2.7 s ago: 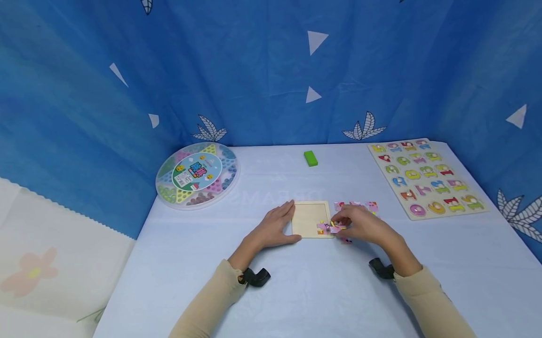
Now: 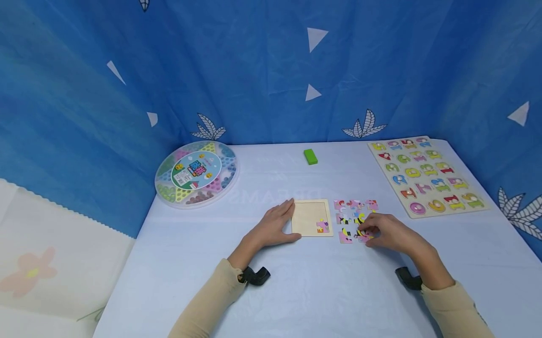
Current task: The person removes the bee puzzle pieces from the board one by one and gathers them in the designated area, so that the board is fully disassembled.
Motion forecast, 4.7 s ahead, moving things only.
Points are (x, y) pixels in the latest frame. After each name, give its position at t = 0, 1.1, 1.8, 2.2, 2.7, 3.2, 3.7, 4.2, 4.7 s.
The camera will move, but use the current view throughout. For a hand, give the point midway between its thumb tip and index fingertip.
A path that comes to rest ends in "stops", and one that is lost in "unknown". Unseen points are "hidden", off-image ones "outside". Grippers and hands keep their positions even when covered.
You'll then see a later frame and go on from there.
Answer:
pink corner puzzle piece: (323, 227) (323, 227) (322, 228) (321, 227) (321, 226) (321, 226) (329, 223) (345, 225) (358, 229)
right hand: (363, 242) (331, 231) (322, 230) (320, 230) (321, 229) (320, 229) (329, 225) (344, 229) (358, 233)

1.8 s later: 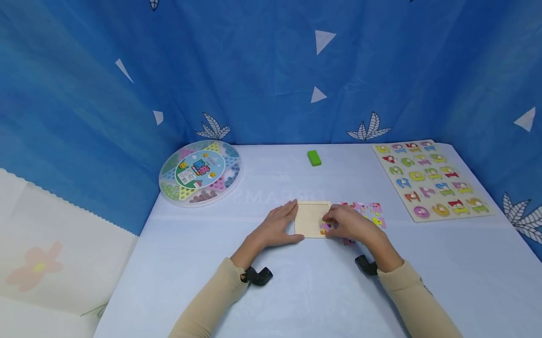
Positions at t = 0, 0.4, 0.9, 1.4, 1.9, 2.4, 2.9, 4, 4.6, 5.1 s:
pink corner puzzle piece: (325, 229) (325, 229) (325, 228) (324, 227) (333, 225) (349, 227) (362, 231) (385, 238) stops
right hand: (325, 231) (324, 232) (324, 231) (324, 230) (333, 227) (348, 231) (361, 235) (385, 243) (386, 243) (375, 231)

